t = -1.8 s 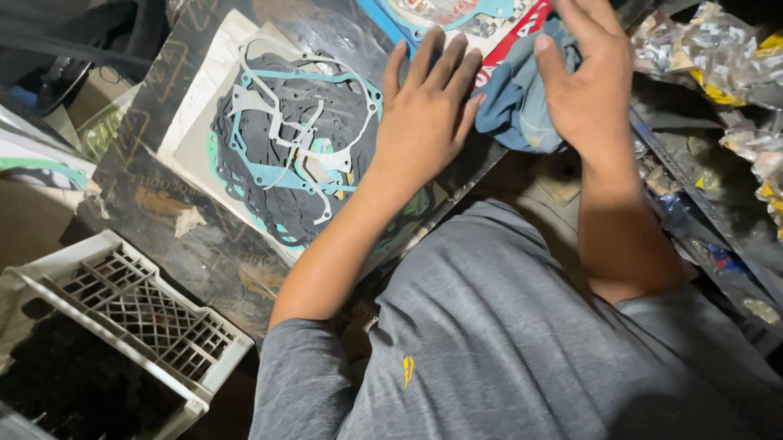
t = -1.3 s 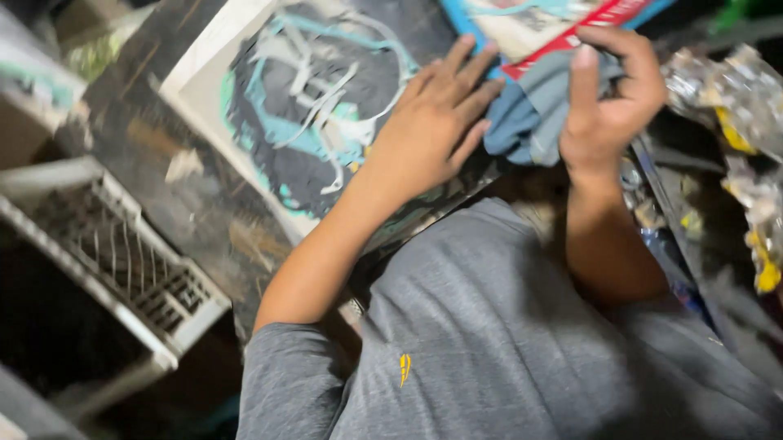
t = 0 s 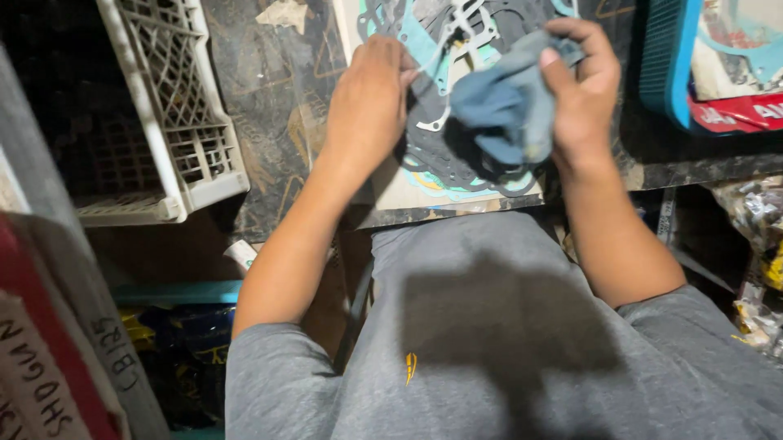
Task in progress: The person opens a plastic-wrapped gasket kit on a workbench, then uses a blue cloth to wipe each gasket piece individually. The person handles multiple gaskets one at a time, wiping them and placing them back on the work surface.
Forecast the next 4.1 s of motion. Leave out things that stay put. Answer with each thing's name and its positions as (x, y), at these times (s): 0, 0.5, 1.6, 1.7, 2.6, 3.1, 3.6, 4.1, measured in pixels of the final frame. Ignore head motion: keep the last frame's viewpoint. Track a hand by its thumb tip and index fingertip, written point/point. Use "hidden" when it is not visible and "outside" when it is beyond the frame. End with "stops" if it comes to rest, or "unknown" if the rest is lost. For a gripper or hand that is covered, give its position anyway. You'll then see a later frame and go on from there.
blue cloth: (508, 108) (440, 141) (446, 139) (436, 153) (425, 154) (471, 143) (510, 139) (517, 129)
mint green ring gasket: (483, 31) (483, 31) (483, 31) (483, 31) (483, 31) (483, 31) (509, 53) (477, 59)
thin white and teal gasket strip in clear wrapper: hidden (458, 60) (451, 66) (433, 80) (335, 122) (307, 93) stops
large white ring gasket: (521, 8) (521, 8) (521, 8) (521, 8) (521, 8) (521, 8) (515, 36) (502, 37)
left hand: (408, 76)/(400, 73) (418, 119)/(419, 103) (399, 112)/(399, 90) (393, 112)/(403, 89) (325, 92)/(323, 66) (382, 103)/(380, 73) (432, 87)/(427, 42) (442, 116)/(422, 74)
right hand: (542, 62)/(548, 29) (444, 123)/(438, 99) (449, 111)/(447, 114) (436, 137)/(429, 134) (424, 134)/(425, 134) (467, 116)/(468, 103) (508, 111)/(510, 92) (521, 100)/(520, 88)

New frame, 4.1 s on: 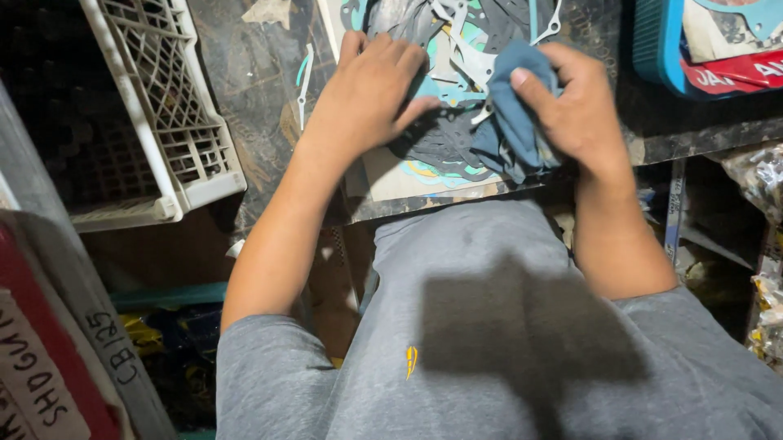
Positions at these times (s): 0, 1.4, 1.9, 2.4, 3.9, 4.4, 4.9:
blue cloth: (516, 112) (519, 133) (611, 69) (459, 83) hidden (470, 81) (552, 40)
mint green ring gasket: (471, 43) (435, 53) (401, 56) (407, 88) (417, 81) (392, 89) (410, 79)
large white ring gasket: (495, 18) (486, 41) hidden hidden hidden hidden hidden
left hand: (439, 104)/(416, 61) (364, 22)/(373, 26) (387, 63)/(389, 51) (410, 108)/(408, 95) (388, 87)/(393, 82) (369, 76)/(369, 67) (371, 78)/(374, 67)
right hand: (519, 82)/(518, 70) (567, 77)/(534, 47) (748, 67)/outside (484, 113)/(457, 39) unknown

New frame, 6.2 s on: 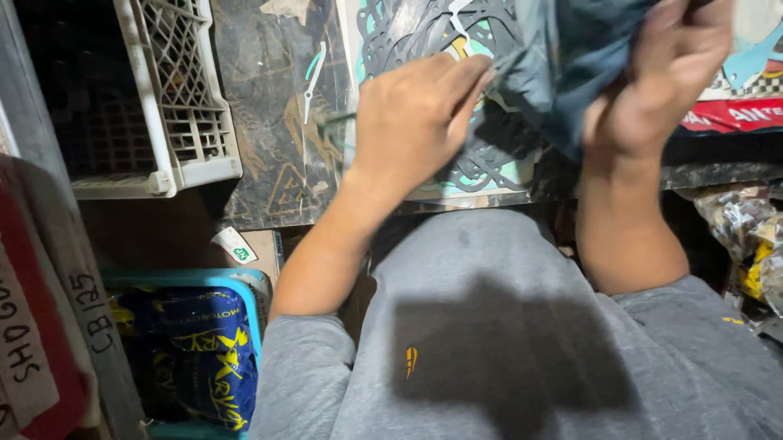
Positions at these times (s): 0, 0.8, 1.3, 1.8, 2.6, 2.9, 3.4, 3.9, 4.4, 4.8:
blue cloth: (569, 67) (489, 100) (517, 91) (541, 83) (472, 113) (474, 118) (478, 118) (456, 115) (447, 105) (445, 108)
mint green ring gasket: (428, 104) (418, 93) (448, 93) (413, 121) (397, 147) (386, 135) (392, 136) (395, 133) (412, 119) (410, 137)
left hand: (484, 69)/(480, 63) (458, 33)/(457, 27) (384, 21)/(392, 18) (411, 54)/(420, 50) (410, 81)/(417, 82) (380, 58)/(391, 63) (395, 72)/(384, 45) (385, 64)/(379, 68) (366, 58)/(358, 66) (383, 64)/(378, 71)
right hand: (648, 6)/outside (521, 66)/(515, 52) unknown

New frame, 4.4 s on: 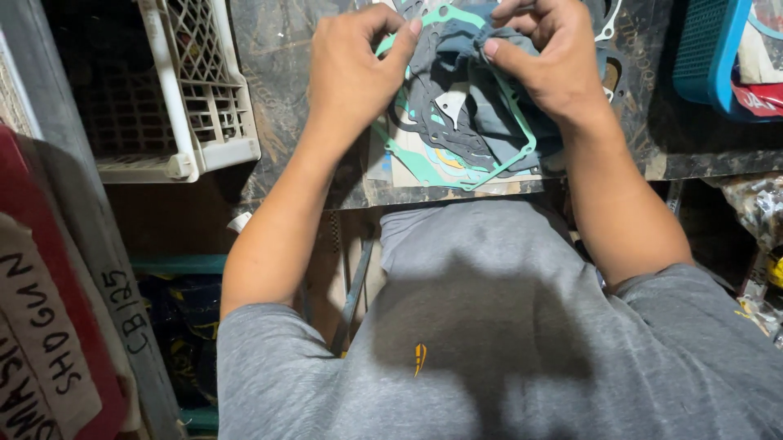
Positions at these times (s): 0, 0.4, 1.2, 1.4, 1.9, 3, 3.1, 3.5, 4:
blue cloth: (489, 83) (488, 87) (518, 88) (512, 91) (510, 94) (507, 93) (506, 94) (502, 88) (504, 87)
mint green ring gasket: (453, 98) (450, 117) (415, 88) (407, 83) (414, 118) (404, 104) (403, 118) (416, 133) (403, 111)
left hand: (410, 29)/(400, 38) (429, 36)/(421, 44) (359, 1)/(348, 2) (442, 64)/(440, 29) (431, 62)/(423, 63) (441, 54)/(435, 13) (453, 66)/(446, 47) (428, 48)/(425, 51) (421, 34)/(415, 38)
right hand: (490, 52)/(497, 15) (473, 72)/(478, 30) (501, 77)/(509, 35) (486, 80)/(490, 38) (492, 67)/(502, 27) (488, 82)/(497, 38) (485, 76)/(496, 28) (460, 78)/(466, 33) (463, 76)/(473, 33)

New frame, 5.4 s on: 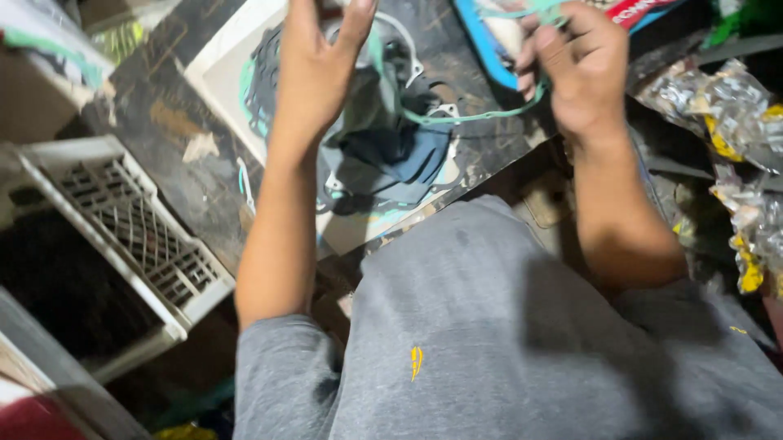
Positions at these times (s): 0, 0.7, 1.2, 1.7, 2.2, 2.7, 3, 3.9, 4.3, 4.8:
blue cloth: (385, 141) (385, 141) (385, 141) (385, 141) (377, 158) (423, 171) (427, 167) (428, 164) (446, 157) (446, 157)
mint green ring gasket: (465, 55) outside outside outside outside stops
large white ring gasket: (379, 61) (379, 61) (379, 61) (379, 61) (379, 61) (379, 61) (379, 61) (379, 61) (405, 68) (402, 68)
left hand: (368, 8)/outside (514, 41)/outside (546, 59)/(535, 16) (504, 103)/(507, 28) (349, 168)/(327, 144) (355, 134)/(340, 105) (359, 126)/(338, 112) (348, 108)/(336, 91) (355, 87)/(346, 85) (377, 80)/(368, 82)

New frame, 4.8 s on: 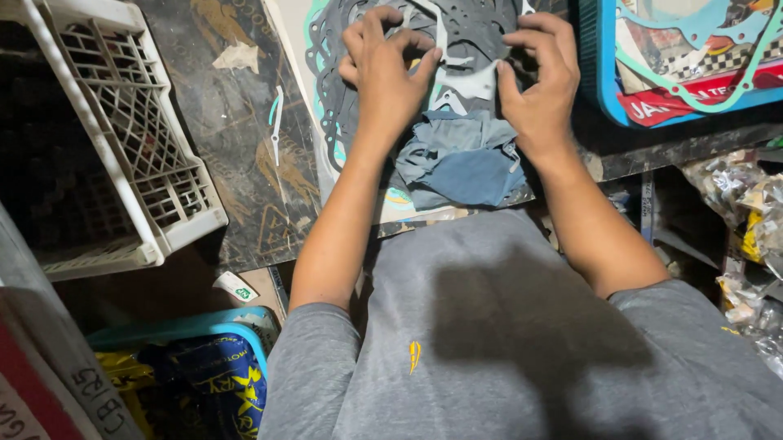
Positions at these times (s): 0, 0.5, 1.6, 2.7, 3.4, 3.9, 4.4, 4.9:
blue cloth: (462, 159) (462, 159) (462, 159) (462, 159) (395, 203) (421, 213) (378, 250) (378, 250)
large white ring gasket: (467, 51) (444, 49) (227, 149) (223, 153) (221, 143) (225, 125) (225, 125) hidden
narrow white angled gasket: (497, 110) (497, 110) (497, 110) (497, 110) (497, 110) (415, 140) (416, 121) (308, 143)
left hand: (438, 54)/(428, 51) (441, 65)/(438, 56) (207, 197)/(196, 190) (209, 217)/(196, 191) (223, 193)/(200, 175) (264, 154)/(200, 134) (353, 178)/(349, 167) (224, 181)/(217, 177)
right hand: (502, 68)/(507, 42) (451, 69)/(457, 52) (245, 168)/(238, 157) (173, 201)/(162, 187) (283, 199)/(288, 188) (374, 176)/(374, 150) (374, 165)/(373, 157) (341, 161)/(340, 149)

